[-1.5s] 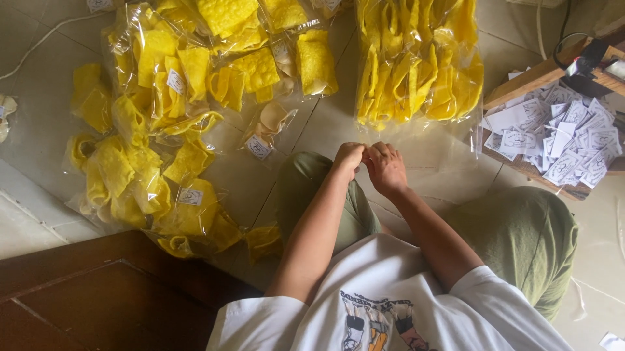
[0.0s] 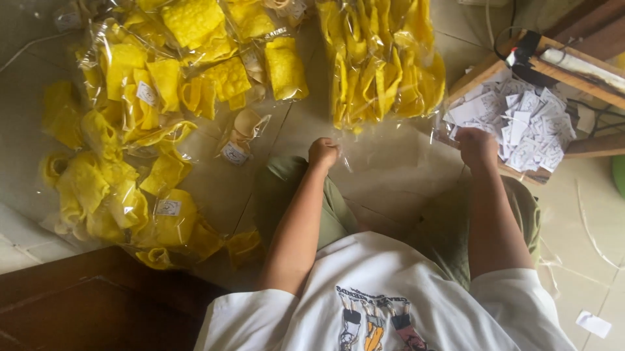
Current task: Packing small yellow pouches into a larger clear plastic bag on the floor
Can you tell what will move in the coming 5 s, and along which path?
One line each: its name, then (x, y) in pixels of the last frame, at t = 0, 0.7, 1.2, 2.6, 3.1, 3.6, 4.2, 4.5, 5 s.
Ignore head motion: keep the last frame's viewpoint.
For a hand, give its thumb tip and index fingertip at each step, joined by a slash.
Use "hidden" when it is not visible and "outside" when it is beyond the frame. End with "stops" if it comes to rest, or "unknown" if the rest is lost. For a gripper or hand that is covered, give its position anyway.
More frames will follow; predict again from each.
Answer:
large clear plastic bag filled with yellow pouches: (383, 64) (379, 64) (381, 63) (373, 111) (375, 117) (379, 117) (384, 124) (382, 124) (387, 145)
left hand: (338, 147)/(332, 143) (331, 143)/(322, 138) (335, 145)/(326, 139) (269, 114)/(287, 99) (262, 121)/(268, 111) (275, 125)/(290, 107) (290, 128)/(314, 105) (272, 126)/(288, 95) (255, 163)/(286, 135)
right hand: (462, 135)/(458, 133) (453, 134)/(451, 125) (442, 132)/(448, 125) (519, 77)/(502, 76) (534, 90)/(518, 78) (536, 88)/(517, 81) (534, 100)/(515, 93) (538, 107)/(521, 96) (550, 130)/(528, 132)

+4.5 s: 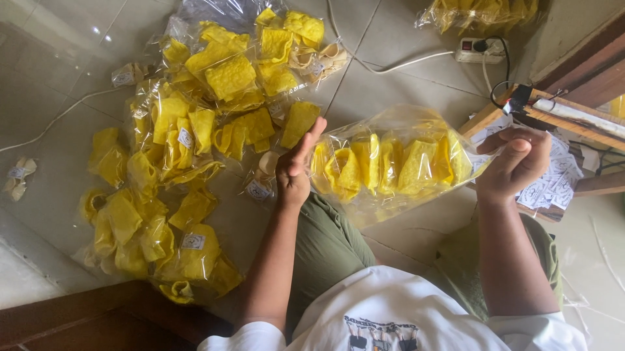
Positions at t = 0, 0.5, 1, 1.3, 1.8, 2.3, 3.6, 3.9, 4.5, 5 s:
large clear plastic bag filled with yellow pouches: (391, 163) (397, 181) (388, 190) (382, 185) (379, 171) (381, 168) (380, 151) (385, 154) (378, 145) (370, 140)
left hand: (297, 164)/(311, 139) (279, 196)/(307, 172) (290, 181)/(299, 188) (295, 184)/(299, 193) (300, 184)/(302, 195) (300, 183)/(303, 190) (388, 226)/(374, 190) (340, 179)/(319, 154) (318, 158)/(309, 161) (304, 166)/(300, 169)
right hand: (526, 148)/(512, 139) (542, 168)/(524, 169) (504, 184)/(492, 188) (491, 197)/(481, 206) (471, 223)/(463, 234) (465, 228)/(458, 233) (407, 191)/(419, 186) (406, 190)/(414, 187) (405, 197)/(438, 166) (435, 169)/(432, 156)

